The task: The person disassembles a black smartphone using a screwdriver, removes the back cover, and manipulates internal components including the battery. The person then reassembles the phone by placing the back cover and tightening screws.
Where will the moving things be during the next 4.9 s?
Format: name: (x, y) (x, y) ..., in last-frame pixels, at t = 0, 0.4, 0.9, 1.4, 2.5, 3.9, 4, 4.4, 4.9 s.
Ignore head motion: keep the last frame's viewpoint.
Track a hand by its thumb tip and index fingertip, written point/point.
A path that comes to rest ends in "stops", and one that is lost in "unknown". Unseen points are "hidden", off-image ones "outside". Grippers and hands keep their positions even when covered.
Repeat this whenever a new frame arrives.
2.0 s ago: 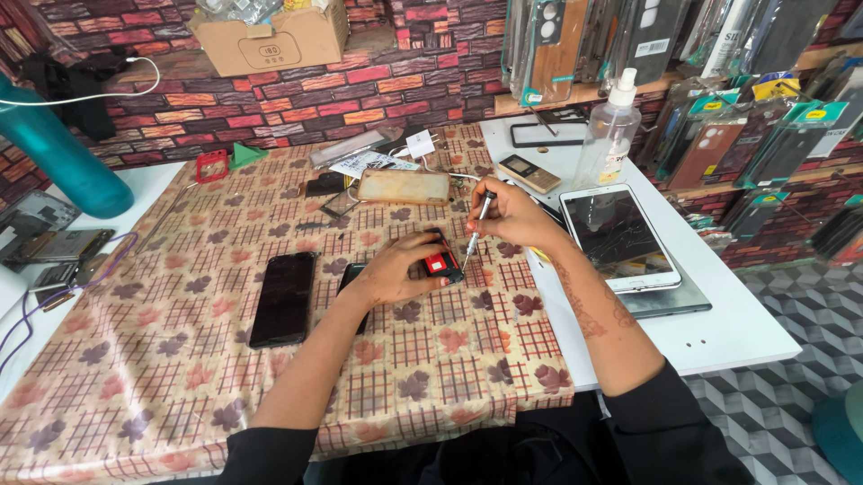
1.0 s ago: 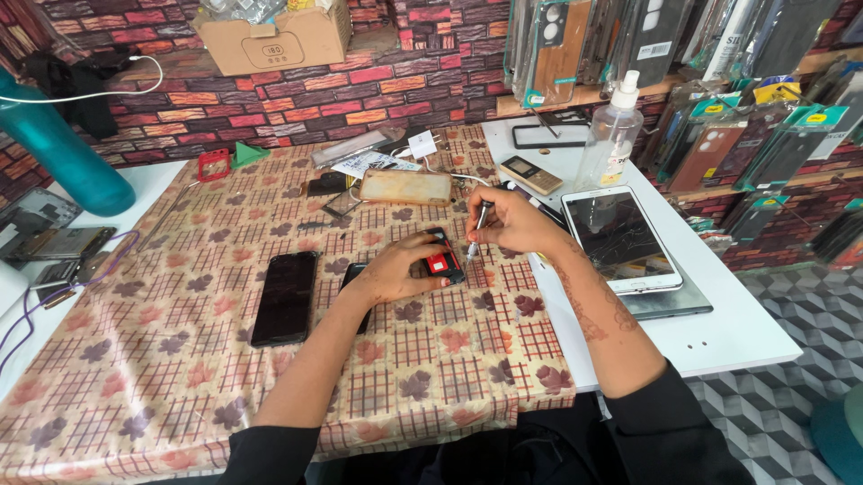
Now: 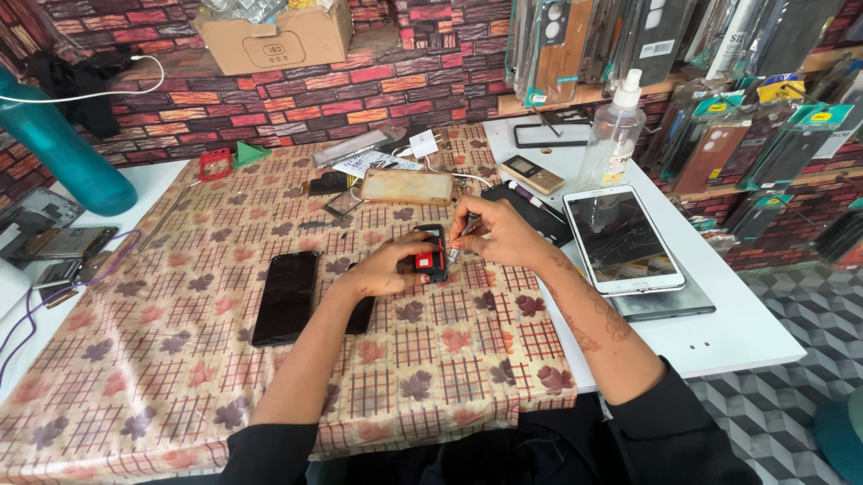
left hand: (424, 283)/(440, 249) (424, 283)/(439, 250) (419, 285)/(439, 258) (417, 284)/(442, 277) (416, 285)/(438, 279) (427, 283)/(430, 248) (427, 284)/(429, 248) (425, 290)/(425, 256) (427, 296)/(423, 263)
right hand: (457, 244)/(462, 229) (455, 246)/(460, 232) (456, 248)/(462, 233) (456, 236)/(465, 219) (456, 243)/(462, 227) (444, 264)/(440, 225) (444, 259)/(450, 216) (451, 260)/(456, 222) (451, 262)/(458, 219)

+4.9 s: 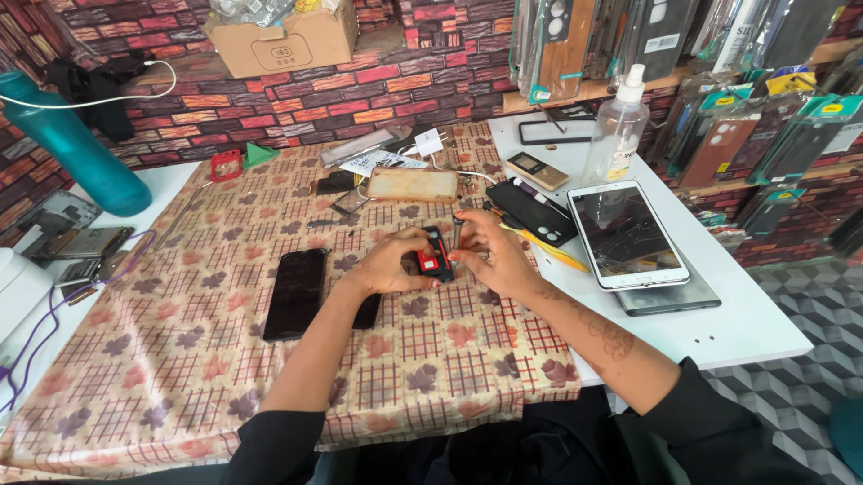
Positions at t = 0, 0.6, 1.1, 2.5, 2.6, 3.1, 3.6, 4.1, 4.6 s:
left hand: (433, 290)/(428, 259) (434, 301)/(431, 263) (433, 302)/(433, 264) (442, 291)/(432, 268) (442, 291)/(431, 267) (443, 291)/(430, 267) (441, 289)/(428, 268) (400, 263)/(399, 253) (399, 275)/(396, 258)

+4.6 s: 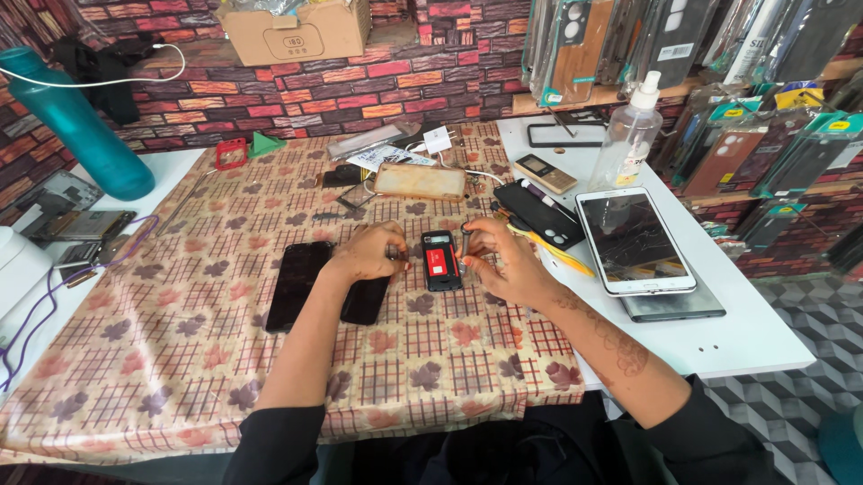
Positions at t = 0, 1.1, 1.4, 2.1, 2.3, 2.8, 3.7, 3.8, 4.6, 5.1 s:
silver precision screwdriver: (465, 248) (480, 234) (475, 239) (476, 238) (477, 237) (502, 216) (510, 218) (510, 218) (506, 221) (485, 228)
left hand: (405, 271)/(402, 254) (435, 261)/(437, 251) (431, 259)/(434, 243) (427, 249)/(430, 231) (429, 253)/(429, 229) (440, 270)/(432, 217) (436, 256)/(440, 206) (437, 255)/(441, 206) (440, 255)/(443, 207) (442, 247)/(446, 213)
right hand: (468, 261)/(470, 226) (471, 243)/(486, 213) (469, 247)/(481, 219) (469, 248)/(481, 220) (469, 247)/(482, 219) (489, 223)/(512, 201) (499, 221)/(524, 207) (499, 221)/(524, 207) (495, 223)/(518, 210) (494, 232)/(506, 232)

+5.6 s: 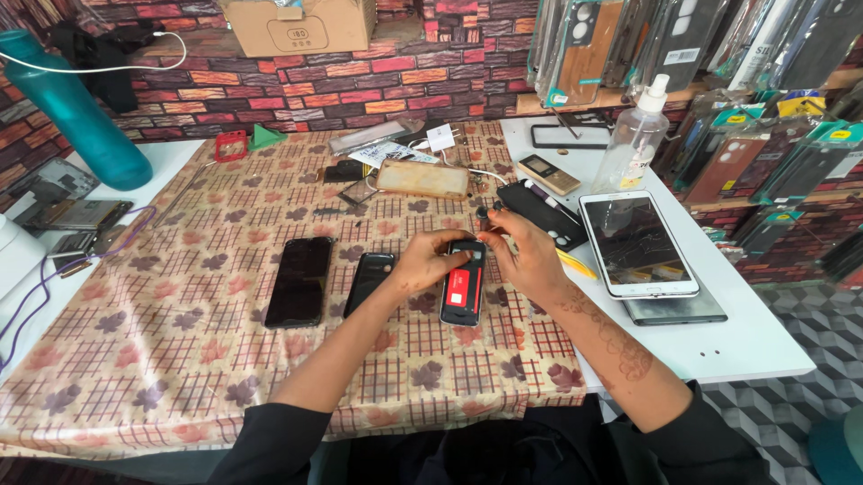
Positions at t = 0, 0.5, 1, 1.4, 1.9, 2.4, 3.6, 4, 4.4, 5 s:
left hand: (467, 257)/(468, 240) (462, 268)/(461, 255) stops

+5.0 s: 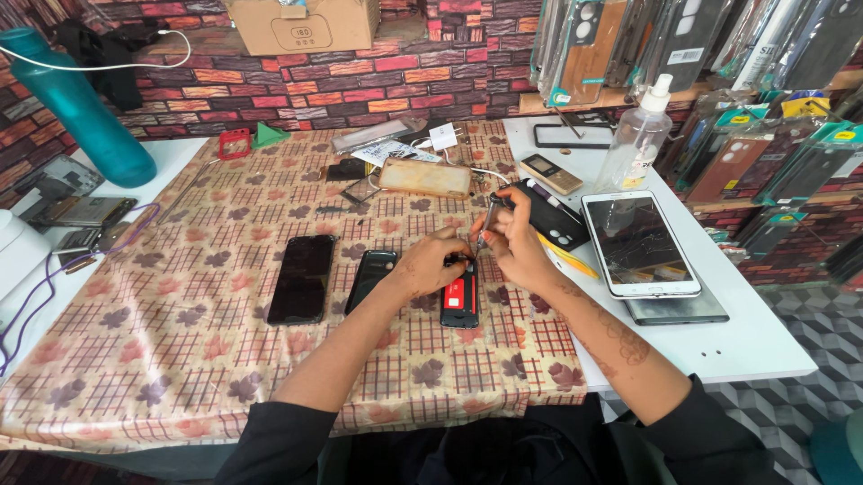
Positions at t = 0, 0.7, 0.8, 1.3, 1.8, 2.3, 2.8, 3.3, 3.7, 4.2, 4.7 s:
left hand: (464, 267)/(467, 258) (464, 267)/(468, 257) (464, 268)/(467, 257) (464, 267)/(467, 258) (464, 267)/(468, 258) (464, 268)/(467, 259) (464, 268)/(467, 258) (464, 266)/(467, 259) (459, 263)/(465, 258) (451, 249)/(451, 248) (408, 245)/(395, 235)
right hand: (482, 233)/(495, 193) (476, 237)/(504, 192) (486, 229)/(502, 190) (482, 230)/(505, 188) (480, 234)/(498, 192) (474, 238)/(499, 191) (483, 230)/(503, 188) (487, 226)/(507, 187) (493, 223)/(510, 188) (493, 223)/(513, 190) (486, 230)/(507, 198)

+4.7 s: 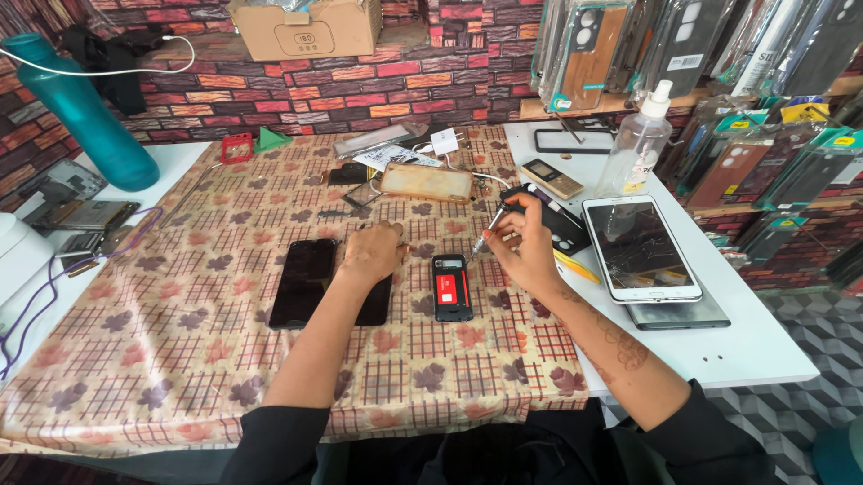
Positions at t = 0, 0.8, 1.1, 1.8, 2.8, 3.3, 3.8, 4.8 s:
silver precision screwdriver: (489, 228) (490, 233) (488, 232) (490, 233) (488, 239) (485, 246) (480, 252) (476, 263)
black phone back cover: (375, 302) (370, 298) (380, 302) (394, 291) (422, 298) (420, 297) (421, 291) (418, 285)
left hand: (409, 249)/(396, 239) (420, 269)/(403, 259) (425, 243)/(406, 249) (408, 296)/(413, 254) (437, 327)/(459, 255) (440, 322)/(453, 247) (418, 306)/(433, 239) (417, 297)/(434, 251)
right hand: (486, 234)/(508, 202) (486, 238)/(504, 202) (486, 239)/(503, 202) (485, 240)/(503, 203) (486, 245)/(503, 207) (483, 253)/(495, 214) (478, 260)/(491, 221) (474, 266)/(485, 240)

